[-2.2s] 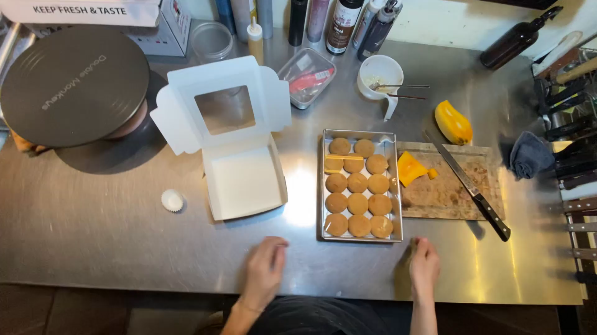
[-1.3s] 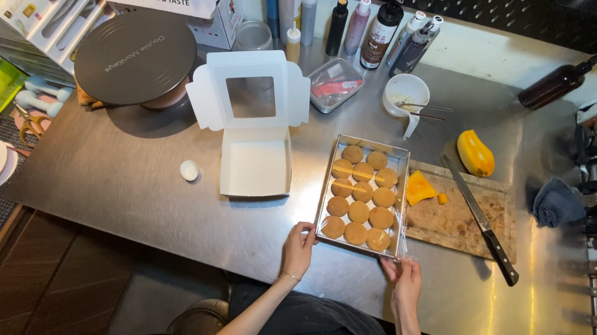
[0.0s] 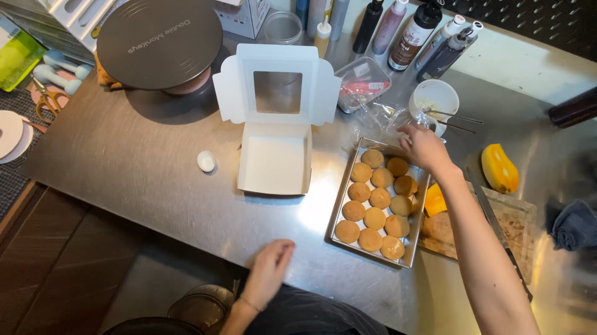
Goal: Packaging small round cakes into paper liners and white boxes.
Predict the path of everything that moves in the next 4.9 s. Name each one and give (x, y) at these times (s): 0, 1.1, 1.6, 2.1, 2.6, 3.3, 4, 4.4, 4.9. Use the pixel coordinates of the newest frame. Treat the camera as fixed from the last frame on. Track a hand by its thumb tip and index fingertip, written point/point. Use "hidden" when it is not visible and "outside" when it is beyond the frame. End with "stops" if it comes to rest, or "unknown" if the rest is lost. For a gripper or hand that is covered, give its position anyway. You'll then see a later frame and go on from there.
clear plastic wrap: (387, 123) (392, 138) stops
white windowed cake box: (276, 128) (280, 160) (287, 158) stops
small round cake: (358, 192) (358, 192) (358, 192) (358, 192) (358, 192) (354, 201) (301, 218) (295, 225) (270, 215)
white paper liner: hidden (215, 195) (210, 193) (269, 247) (276, 244) (262, 232) (295, 222) (296, 214) (268, 215)
left hand: (290, 251)/(293, 247) (216, 191)/(208, 189) (203, 186)/(195, 186) (265, 240)/(264, 232) (273, 245)/(269, 245) (262, 231)/(252, 221) (300, 221)/(301, 203) (281, 213)/(297, 218) (276, 221)/(283, 209)
right hand: (400, 139)/(400, 131) (314, 234)/(304, 219) (363, 240)/(365, 228) (368, 245)/(375, 235) (371, 227)/(384, 219) (347, 206)/(366, 188) (297, 228)/(304, 204) (290, 238)/(298, 210) (272, 238)/(276, 205)

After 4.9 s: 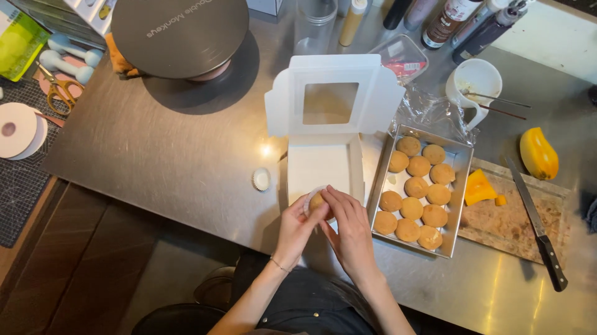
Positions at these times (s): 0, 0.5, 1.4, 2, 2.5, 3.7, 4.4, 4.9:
small round cake: (318, 202) (312, 161) (300, 153) stops
small round cake: (419, 166) (419, 166) (419, 166) (419, 166) (422, 162) (339, 187) (317, 179) (324, 170)
white paper liner: (312, 201) (311, 166) (300, 159) stops
white paper liner: hidden hidden (261, 181) (286, 217) (310, 211) (334, 179) (318, 182) (324, 176)
left hand: (322, 206)/(326, 194) (271, 175)/(264, 162) (259, 176)/(256, 173) (284, 216)/(280, 215) (310, 205)/(300, 205) (325, 178)/(335, 180) (330, 184)/(324, 168) (328, 170)/(324, 160)
right hand: (321, 224)/(326, 191) (307, 173)/(317, 152) (426, 197)/(441, 187) (408, 173)/(428, 154) (413, 170)/(434, 152) (336, 202)/(348, 171) (319, 204)/(317, 161) (322, 189)/(332, 139)

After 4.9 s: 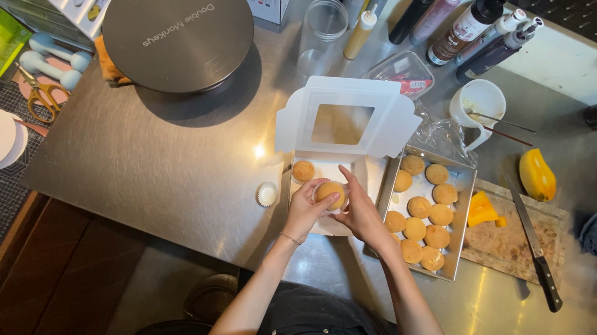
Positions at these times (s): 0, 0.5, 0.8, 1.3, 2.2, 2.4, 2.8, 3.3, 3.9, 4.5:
small round cake: (330, 195) (326, 195) (330, 187) (322, 166) (334, 174) stops
small round cake: (441, 214) (441, 214) (441, 214) (441, 214) (441, 214) (441, 214) (438, 213) (439, 209) (382, 226) (356, 214)
white paper liner: (329, 199) (321, 195) (328, 190) (321, 172) (337, 183) stops
white paper liner: hidden hidden hidden hidden (260, 198) (256, 207) (304, 240) (302, 228) (373, 226) (361, 210)
left hand: (335, 196)/(329, 182) (338, 200)/(324, 178) (334, 195)/(314, 166) (293, 183)/(288, 164) (254, 199)/(246, 193) (250, 202)/(244, 202) (296, 234)/(289, 232) (294, 221)/(286, 218) (373, 217)/(369, 208) (344, 207)/(354, 202)
right hand: (328, 216)/(341, 165) (323, 223)/(333, 171) (332, 206)/(331, 173) (321, 179)/(329, 154) (525, 282)/(525, 276) (503, 260)/(505, 253) (439, 221)/(456, 213) (446, 215)/(456, 202) (386, 249)/(400, 212) (355, 234)/(363, 203)

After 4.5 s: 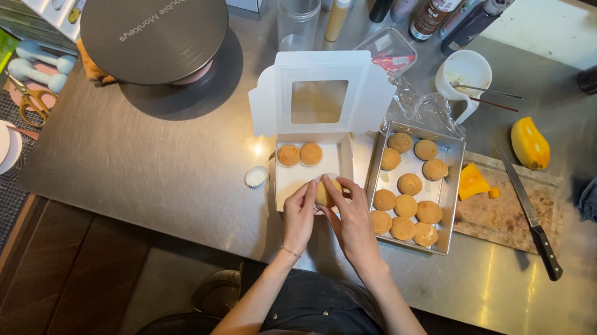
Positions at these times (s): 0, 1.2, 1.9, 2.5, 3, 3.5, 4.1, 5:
small round cake: (327, 192) (330, 154) (326, 149) stops
small round cake: (384, 200) (384, 200) (384, 200) (384, 200) (384, 200) (384, 200) (374, 189) (322, 198)
white paper liner: (326, 184) hidden (326, 155) stops
white paper liner: hidden hidden (250, 178) (241, 170) (209, 189) (238, 186) (254, 185) (320, 194)
left hand: (313, 185)/(325, 181) (313, 164)/(320, 162) (250, 181)/(243, 166) (235, 174)/(230, 171) (209, 185)/(193, 187) (237, 189)/(238, 183) (247, 188)/(252, 177) (316, 204)/(317, 179)
right hand: (324, 210)/(326, 177) (330, 160)/(330, 146) (387, 213)/(391, 203) (451, 214)/(457, 206) (463, 217)/(470, 210) (387, 205)/(399, 188) (372, 191)/(382, 184) (318, 214)/(332, 181)

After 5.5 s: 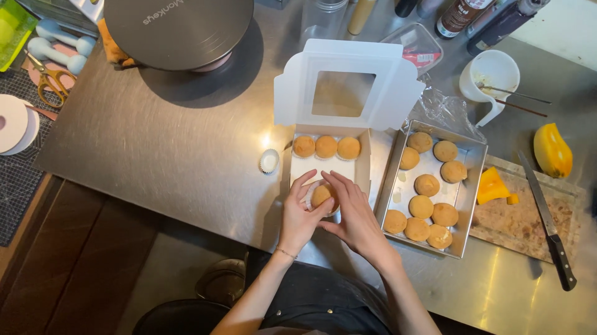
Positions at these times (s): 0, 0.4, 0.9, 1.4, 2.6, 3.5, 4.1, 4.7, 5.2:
small round cake: (322, 196) (308, 180) (308, 186) stops
small round cake: (409, 158) (409, 158) (409, 158) (409, 158) (429, 153) (361, 189) (338, 188) (318, 159) (312, 161)
white paper liner: (318, 198) (306, 184) (302, 189) stops
white paper liner: hidden hidden hidden (272, 165) (306, 171) (359, 181) (335, 189) (313, 160) (310, 164)
left hand: (331, 200)/(316, 170) (288, 182)/(277, 168) (276, 176)/(277, 175) (270, 162)/(265, 158) (305, 163)/(301, 159) (347, 175)/(358, 178) (344, 196)/(339, 180) (291, 159)/(283, 149) (303, 179)/(299, 168)
right hand: (318, 226)/(329, 173) (308, 191)/(312, 166) (302, 186)/(306, 171) (315, 172)/(315, 159) (413, 157)/(434, 142) (355, 205)/(371, 174) (337, 212)/(342, 163) (316, 173)/(323, 151) (313, 171)/(320, 152)

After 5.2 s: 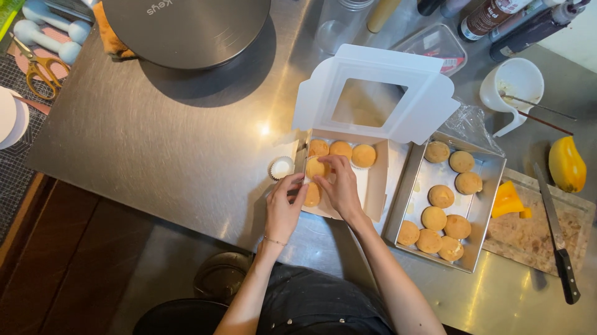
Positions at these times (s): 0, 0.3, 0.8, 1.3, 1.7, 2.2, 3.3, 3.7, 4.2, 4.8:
small round cake: (468, 183) (468, 183) (468, 183) (468, 183) (468, 183) (468, 183) (484, 174) (400, 207) (358, 201) (343, 172)
white paper liner: hidden hidden hidden (272, 161) (262, 162) (296, 197) (351, 207) (384, 211) (357, 198) (340, 174)
left hand: (306, 186)/(301, 175) (307, 187)/(303, 175) (305, 188)/(299, 172) (270, 161)/(263, 155) (259, 163)/(250, 157) (296, 200)/(291, 213) (355, 210)/(355, 197) (385, 220)/(390, 190) (369, 210)/(360, 182) (315, 168)/(301, 151)
right hand: (315, 177)/(323, 158) (316, 181)/(321, 163) (322, 178)/(330, 166) (502, 237)/(493, 229) (497, 226)/(496, 219) (499, 214)/(500, 207) (477, 179)/(495, 164) (389, 225)/(404, 192) (360, 224)/(372, 185) (337, 183)/(350, 160)

